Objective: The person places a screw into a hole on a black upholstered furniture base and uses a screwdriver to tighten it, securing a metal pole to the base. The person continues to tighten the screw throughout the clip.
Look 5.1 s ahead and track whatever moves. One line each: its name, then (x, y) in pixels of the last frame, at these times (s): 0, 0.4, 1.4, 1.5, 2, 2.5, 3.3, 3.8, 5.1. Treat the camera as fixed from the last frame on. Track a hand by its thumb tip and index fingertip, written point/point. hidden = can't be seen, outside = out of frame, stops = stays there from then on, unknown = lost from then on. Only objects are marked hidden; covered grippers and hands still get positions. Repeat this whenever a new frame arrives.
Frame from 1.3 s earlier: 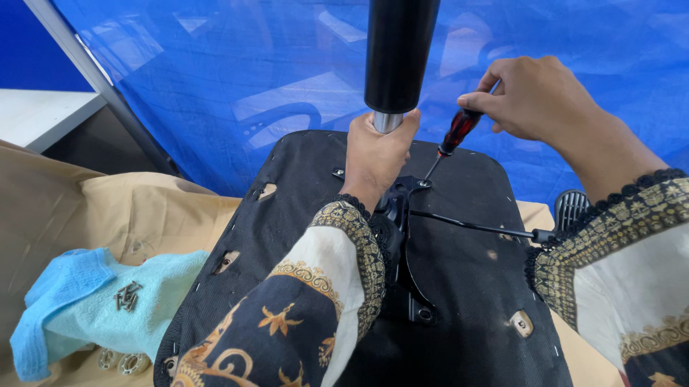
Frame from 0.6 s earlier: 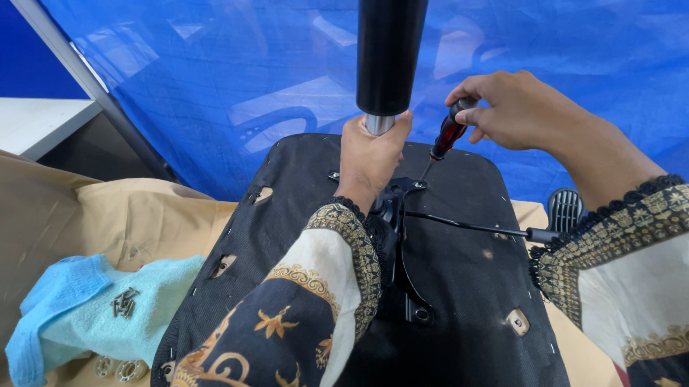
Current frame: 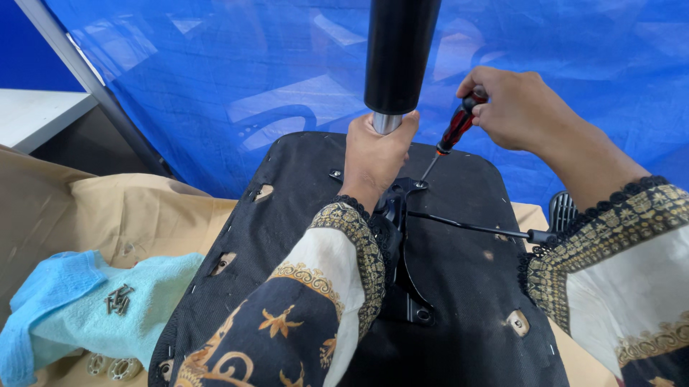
right hand: (466, 111)/(461, 88) (456, 108)/(477, 114) (474, 115)/(459, 96) (476, 119)/(458, 97) (458, 109)/(483, 119) (462, 110)/(480, 112) (464, 117)/(476, 110) (471, 130)/(462, 116) (456, 112)/(489, 133)

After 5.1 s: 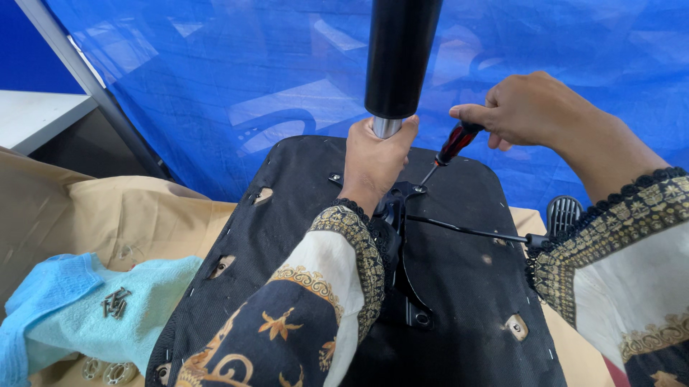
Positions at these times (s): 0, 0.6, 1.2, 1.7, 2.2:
right hand: (456, 114)/(489, 136) (465, 121)/(481, 116) (479, 111)/(468, 104) (469, 107)/(478, 105) (472, 113)/(486, 113)

